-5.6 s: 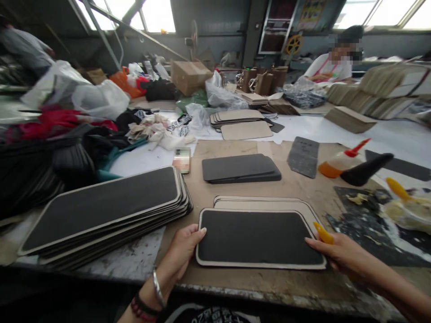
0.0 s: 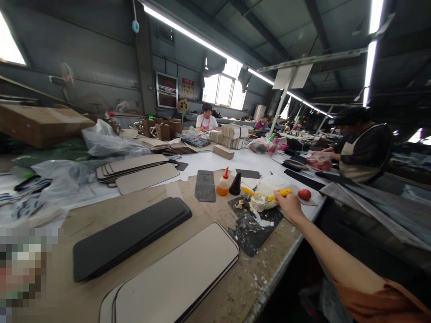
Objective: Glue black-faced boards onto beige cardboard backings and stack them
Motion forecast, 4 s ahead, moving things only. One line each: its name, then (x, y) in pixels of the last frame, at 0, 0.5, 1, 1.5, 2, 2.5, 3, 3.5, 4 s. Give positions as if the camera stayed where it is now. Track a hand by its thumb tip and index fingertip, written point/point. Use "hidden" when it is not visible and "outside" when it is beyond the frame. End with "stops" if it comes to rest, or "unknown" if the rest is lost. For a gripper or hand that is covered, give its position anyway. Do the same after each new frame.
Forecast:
yellow-handled glue brush: hidden (241, 231) (168, 272) (225, 227) outside (232, 253) outside (222, 255) outside
beige cardboard backing: (176, 278) (196, 275) (195, 283) (196, 283) (192, 279) (193, 278) (193, 272) (184, 286) (186, 280)

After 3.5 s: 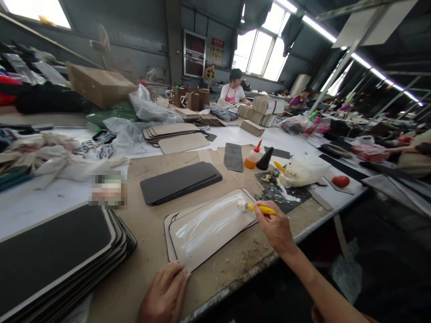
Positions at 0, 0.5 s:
yellow-handled glue brush: (257, 208) (215, 249)
right hand: (258, 206)/(255, 206) (216, 256)/(207, 254)

